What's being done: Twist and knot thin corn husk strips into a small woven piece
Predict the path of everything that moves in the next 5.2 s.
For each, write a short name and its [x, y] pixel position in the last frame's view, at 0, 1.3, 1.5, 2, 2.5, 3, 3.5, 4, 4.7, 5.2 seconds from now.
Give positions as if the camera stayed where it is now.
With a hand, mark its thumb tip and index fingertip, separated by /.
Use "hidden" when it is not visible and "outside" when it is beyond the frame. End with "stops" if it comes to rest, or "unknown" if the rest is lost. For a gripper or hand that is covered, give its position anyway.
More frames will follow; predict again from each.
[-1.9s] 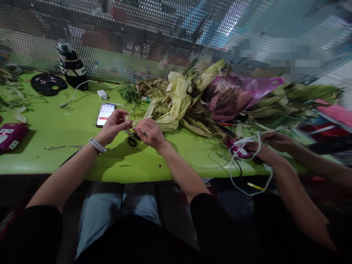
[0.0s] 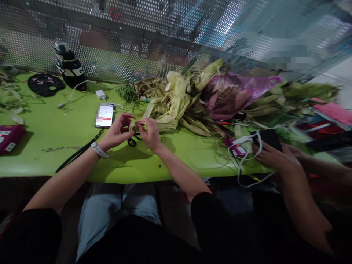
left hand: [136, 134]/[134, 120] [133, 128]/[132, 124] [130, 125]/[129, 117] [131, 126]/[126, 121] [133, 128]/[128, 123] [133, 129]/[128, 123] [132, 128]/[129, 121] [132, 127]/[129, 119] [136, 131]/[132, 120] [137, 137]/[137, 123]
right hand: [136, 124]/[136, 125] [138, 121]/[139, 121] [136, 123]/[140, 120] [135, 130]/[136, 123] [132, 128]/[134, 126] [133, 126]/[135, 126] [135, 125]/[136, 126] [138, 125]/[140, 127] [136, 124]/[137, 127] [134, 125]/[140, 131]

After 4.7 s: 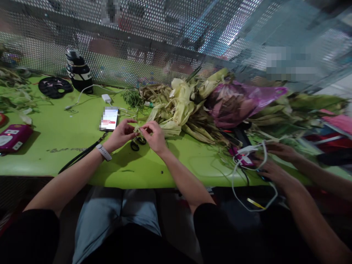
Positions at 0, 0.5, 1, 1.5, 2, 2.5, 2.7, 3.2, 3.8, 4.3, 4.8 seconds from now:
small woven corn husk piece: [138, 131] [140, 134] [143, 138] [142, 137] [135, 130] [138, 132] [139, 132] [133, 127] [132, 127] [139, 129] [139, 131]
left hand: [140, 136]/[137, 124] [140, 141]/[141, 127] [140, 146]/[143, 124] [144, 140]/[143, 142] [133, 121]/[132, 126] [140, 132]/[138, 131] [141, 133]/[139, 130] [135, 127]/[131, 121] [134, 125]/[130, 116] [139, 133]/[137, 122] [142, 140]/[141, 125]
right hand: [140, 129]/[142, 131] [138, 129]/[144, 135] [146, 122]/[148, 128] [141, 125]/[143, 129] [139, 126]/[141, 137] [143, 124]/[144, 134] [146, 121]/[146, 132] [131, 135]/[131, 137] [129, 143]/[132, 144] [140, 124]/[139, 128] [136, 132]/[136, 127]

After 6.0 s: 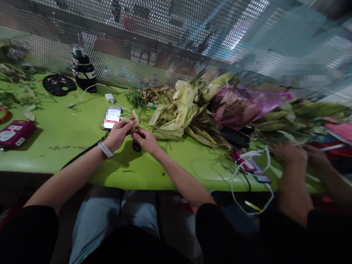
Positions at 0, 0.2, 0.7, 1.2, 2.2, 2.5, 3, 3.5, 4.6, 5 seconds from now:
small woven corn husk piece: [135, 126] [133, 125] [137, 126] [140, 127] [138, 128] [140, 133] [143, 134] [140, 133] [144, 133] [144, 134]
left hand: [135, 122]/[136, 120] [133, 121]/[134, 118] [138, 128]/[136, 118] [137, 129]/[136, 119] [139, 128]/[139, 123] [142, 136]/[138, 130] [144, 138]/[142, 132] [145, 142]/[144, 134] [142, 134]/[146, 127] [142, 135]/[142, 127]
right hand: [132, 134]/[133, 137] [132, 136]/[135, 140] [136, 133]/[139, 136] [145, 123]/[145, 131] [148, 123]/[148, 131] [145, 124]/[142, 129] [145, 124]/[145, 129] [137, 132]/[138, 132] [151, 121]/[150, 121] [144, 126]/[148, 134]

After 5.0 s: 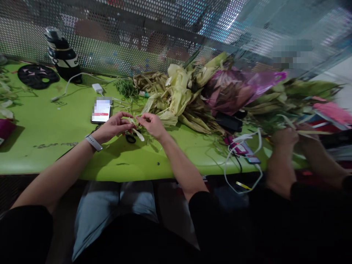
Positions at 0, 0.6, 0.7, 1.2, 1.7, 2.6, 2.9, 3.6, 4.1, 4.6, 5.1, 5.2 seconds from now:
small woven corn husk piece: [135, 125] [133, 127] [133, 128] [134, 127] [134, 125] [130, 119] [129, 119] [133, 122] [133, 125] [134, 124] [134, 119] [133, 119]
left hand: [133, 127]/[133, 118] [136, 131]/[135, 125] [137, 133]/[136, 126] [133, 125]/[134, 123] [134, 128]/[135, 119] [131, 121]/[126, 106] [130, 121]/[124, 105] [133, 125]/[132, 108] [134, 129]/[131, 107] [136, 132]/[131, 107] [126, 114]/[125, 112] [127, 113]/[125, 118]
right hand: [135, 117]/[139, 125] [130, 122]/[132, 125] [128, 122]/[132, 126] [138, 113]/[138, 119] [136, 116]/[138, 116] [126, 130]/[127, 133] [124, 134]/[127, 136] [134, 113]/[138, 127] [135, 115]/[137, 126] [132, 117]/[135, 118] [138, 112]/[140, 115] [138, 112]/[140, 115]

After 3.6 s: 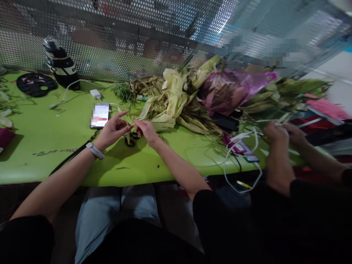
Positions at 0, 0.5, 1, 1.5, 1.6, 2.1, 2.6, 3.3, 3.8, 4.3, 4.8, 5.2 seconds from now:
left hand: [132, 129]/[130, 112] [133, 133]/[129, 111] [135, 136]/[129, 111] [125, 118]/[124, 116] [125, 118]/[124, 122] [130, 123]/[127, 129] [130, 124]/[125, 132] [132, 126]/[128, 131] [131, 126]/[128, 133] [124, 119]/[126, 123] [121, 114]/[124, 120] [131, 123]/[130, 125]
right hand: [132, 117]/[136, 130] [134, 119]/[136, 130] [130, 121]/[134, 122] [136, 117]/[139, 119] [136, 116]/[139, 119] [130, 124]/[132, 123] [129, 127]/[130, 127] [131, 124]/[135, 123] [130, 129]/[135, 127] [135, 122]/[136, 122] [133, 120]/[135, 121] [131, 121]/[132, 122]

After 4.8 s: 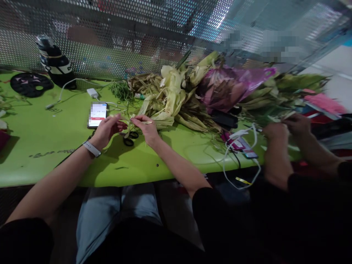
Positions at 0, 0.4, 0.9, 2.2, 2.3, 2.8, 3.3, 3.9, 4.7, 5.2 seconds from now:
small woven corn husk piece: [128, 122] [126, 121] [128, 123] [130, 127] [130, 127] [131, 128] [130, 128] [131, 128] [132, 129] [127, 123]
left hand: [118, 114]/[121, 120] [128, 122]/[127, 125] [130, 126]/[128, 130] [135, 135]/[134, 136] [136, 135]/[134, 136] [128, 124]/[129, 126] [133, 132]/[131, 134] [137, 139]/[134, 139] [134, 133]/[132, 134] [127, 124]/[127, 121]
right hand: [131, 119]/[133, 120] [129, 121]/[130, 121] [129, 119]/[134, 130] [126, 124]/[126, 124] [127, 123]/[128, 124] [135, 115]/[138, 127] [130, 120]/[136, 129] [127, 123]/[128, 126] [131, 119]/[138, 127] [126, 130]/[132, 135]

